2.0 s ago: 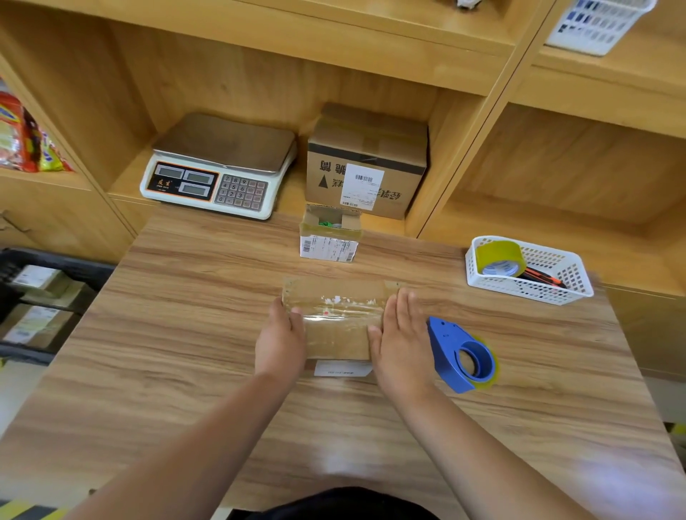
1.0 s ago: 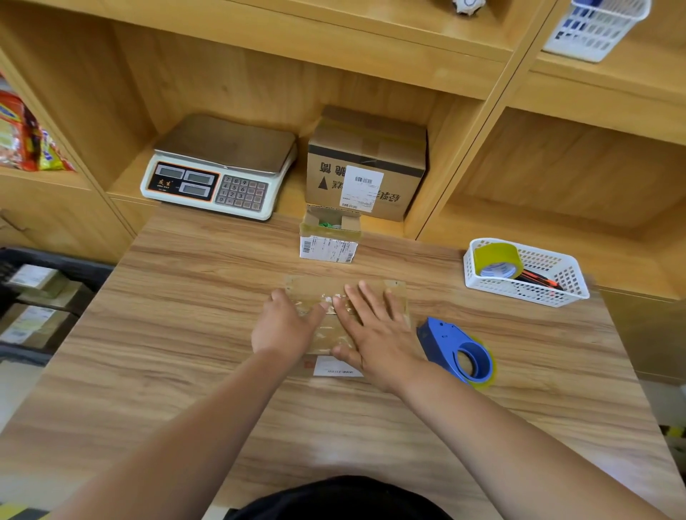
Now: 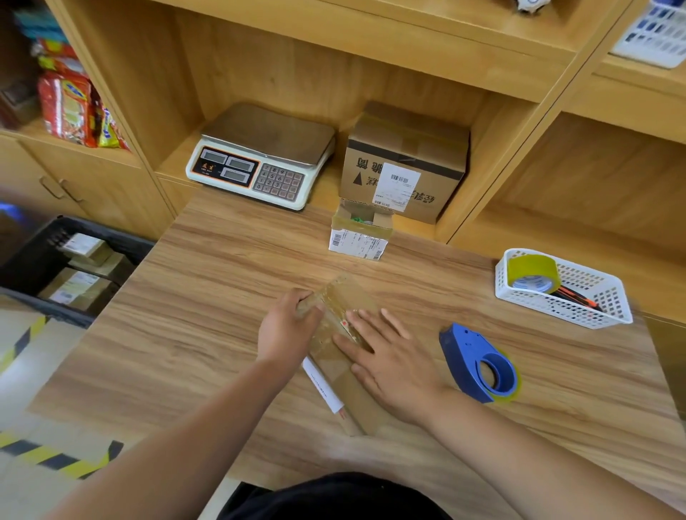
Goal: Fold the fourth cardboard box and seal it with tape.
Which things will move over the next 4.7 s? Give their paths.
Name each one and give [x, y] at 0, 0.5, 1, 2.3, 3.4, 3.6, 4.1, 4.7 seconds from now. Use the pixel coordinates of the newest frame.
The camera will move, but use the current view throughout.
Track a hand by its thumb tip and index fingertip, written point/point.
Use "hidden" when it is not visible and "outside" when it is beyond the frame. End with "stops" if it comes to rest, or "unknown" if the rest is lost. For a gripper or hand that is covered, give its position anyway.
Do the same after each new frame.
taped cardboard box with shipping label: [345, 356] [343, 355] [344, 357] [343, 355] [359, 311] [353, 300] [349, 299] [345, 293]
left hand: [319, 301]/[313, 295] [303, 292]/[308, 308] [316, 298]/[312, 300] [321, 279]/[314, 294] [323, 239]/[313, 231] [345, 273]/[320, 237] [349, 316]/[330, 237] [357, 274]/[352, 217]
right hand: [353, 360]/[341, 334] [324, 344]/[323, 301] [339, 350]/[334, 329] [336, 358]/[335, 301] [378, 247]/[380, 246] [379, 269]/[390, 266] [344, 316]/[381, 231] [343, 257]/[362, 231]

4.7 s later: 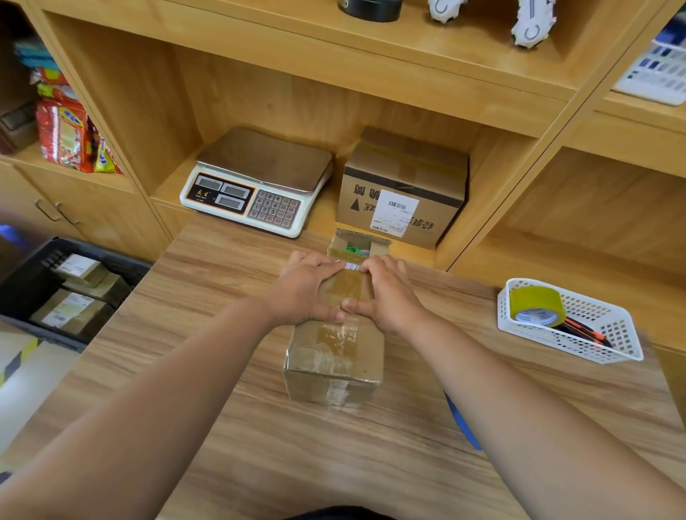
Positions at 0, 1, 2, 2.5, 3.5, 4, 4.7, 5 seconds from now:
taped cardboard box with shipping label: [338, 338] [337, 336] [339, 336] [356, 342] [361, 349] [356, 351] [358, 348] [361, 346]
left hand: [350, 318]/[346, 255] [328, 272]/[343, 264] [336, 290]/[318, 258] [340, 345]/[329, 328] [331, 358]/[314, 354] [330, 364]/[314, 356] [326, 362]/[317, 327] [334, 369]/[349, 352]
right hand: [335, 299]/[356, 270] [338, 267]/[361, 274] [344, 295]/[359, 273] [377, 302]/[400, 296] [329, 407]/[334, 388] [375, 370]/[369, 336] [385, 351]/[372, 315] [384, 346]/[379, 305]

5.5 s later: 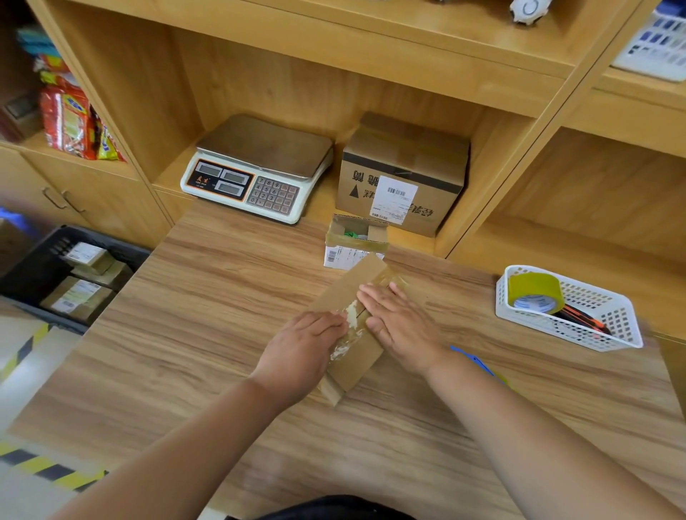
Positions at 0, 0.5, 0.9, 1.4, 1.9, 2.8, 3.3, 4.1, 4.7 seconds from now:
taped cardboard box with shipping label: [354, 324] [356, 319] [350, 323] [348, 321] [347, 320] [349, 322] [346, 322] [348, 329] [340, 324]
left hand: [323, 346]/[343, 331] [366, 389]/[346, 324] [332, 352]/[344, 302] [328, 355]/[320, 325] [319, 349]/[309, 318] [317, 332]/[303, 302] [294, 290]/[284, 312] [320, 307]/[300, 320] [315, 341]/[310, 314]
right hand: [363, 316]/[357, 292] [381, 300]/[383, 265] [376, 335]/[386, 316] [376, 341]/[386, 325] [375, 339]/[385, 322] [394, 328]/[395, 313] [408, 300]/[411, 334] [412, 311]/[404, 347] [389, 300]/[381, 312]

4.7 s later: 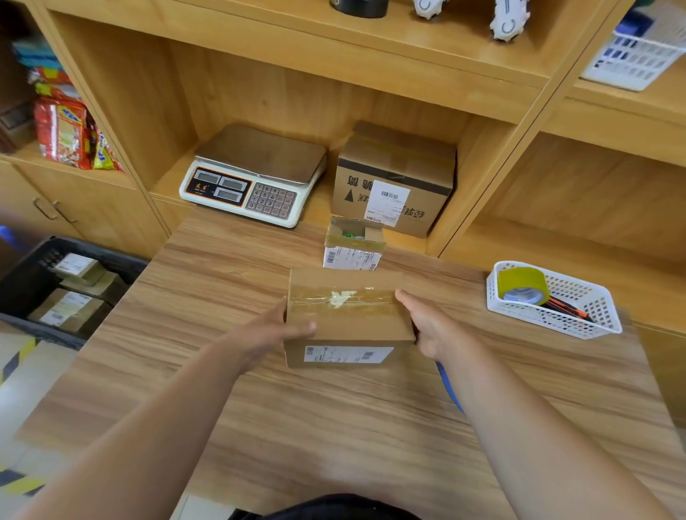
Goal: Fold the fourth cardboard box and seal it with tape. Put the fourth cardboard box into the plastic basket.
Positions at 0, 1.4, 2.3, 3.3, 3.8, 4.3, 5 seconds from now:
taped cardboard box with shipping label: [346, 316] [334, 317] [271, 366] outside outside outside outside
left hand: [327, 330]/[317, 308] [295, 307]/[293, 294] [240, 405]/[197, 354] outside outside outside outside
right hand: [391, 293]/[383, 305] [367, 311]/[377, 301] [300, 389]/[334, 335] outside outside outside outside

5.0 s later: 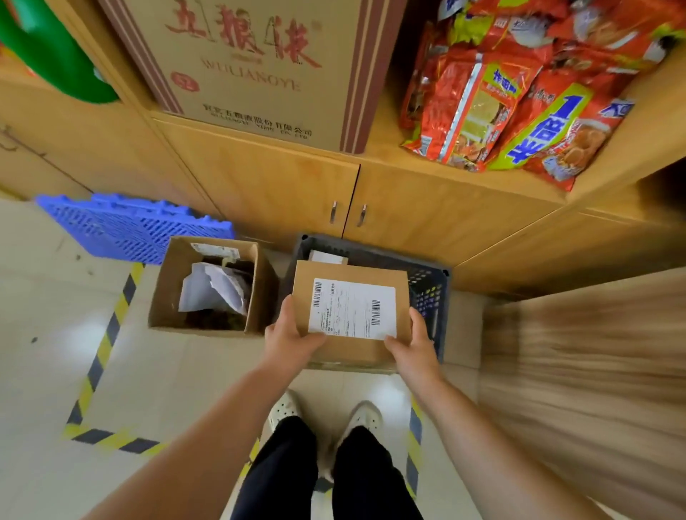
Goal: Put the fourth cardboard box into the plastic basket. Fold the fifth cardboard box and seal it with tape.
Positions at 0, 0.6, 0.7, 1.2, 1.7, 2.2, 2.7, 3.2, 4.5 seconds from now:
taped cardboard box with shipping label: [350, 315] [335, 315] [330, 317] [321, 319] [320, 319] [327, 315] stops
left hand: [322, 331]/[307, 298] [311, 317]/[299, 298] [308, 317]/[297, 301] [304, 318]/[292, 302] [307, 318]/[300, 300] [354, 283]/[359, 263] [554, 311]/[554, 284] outside outside
right hand: [388, 335]/[410, 305] [352, 328]/[365, 314] [349, 326]/[363, 314] [337, 328]/[354, 317] [340, 332]/[348, 314] [391, 301]/[385, 292] [625, 338]/[594, 320] outside outside

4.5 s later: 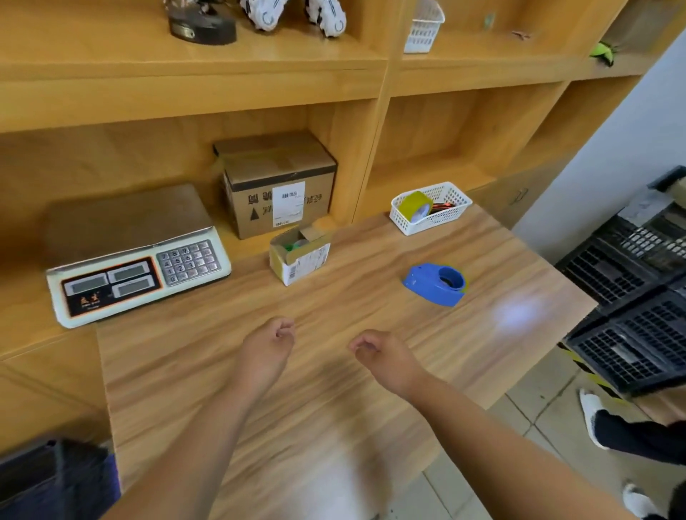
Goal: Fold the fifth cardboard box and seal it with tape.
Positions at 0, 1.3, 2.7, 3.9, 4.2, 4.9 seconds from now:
small cardboard box with green item inside: [299, 254] [304, 267] [349, 331] [346, 325] [348, 325] [344, 320]
left hand: [289, 332]/[297, 322] [309, 271]/[307, 266] [337, 339]/[336, 339] [364, 331]/[326, 330] [383, 345]/[360, 310] [367, 330]/[349, 306]
right hand: [356, 352]/[348, 354] [387, 276]/[387, 277] [373, 310]/[369, 302] [377, 325]/[365, 293] [373, 314]/[362, 286] [378, 319]/[360, 303]

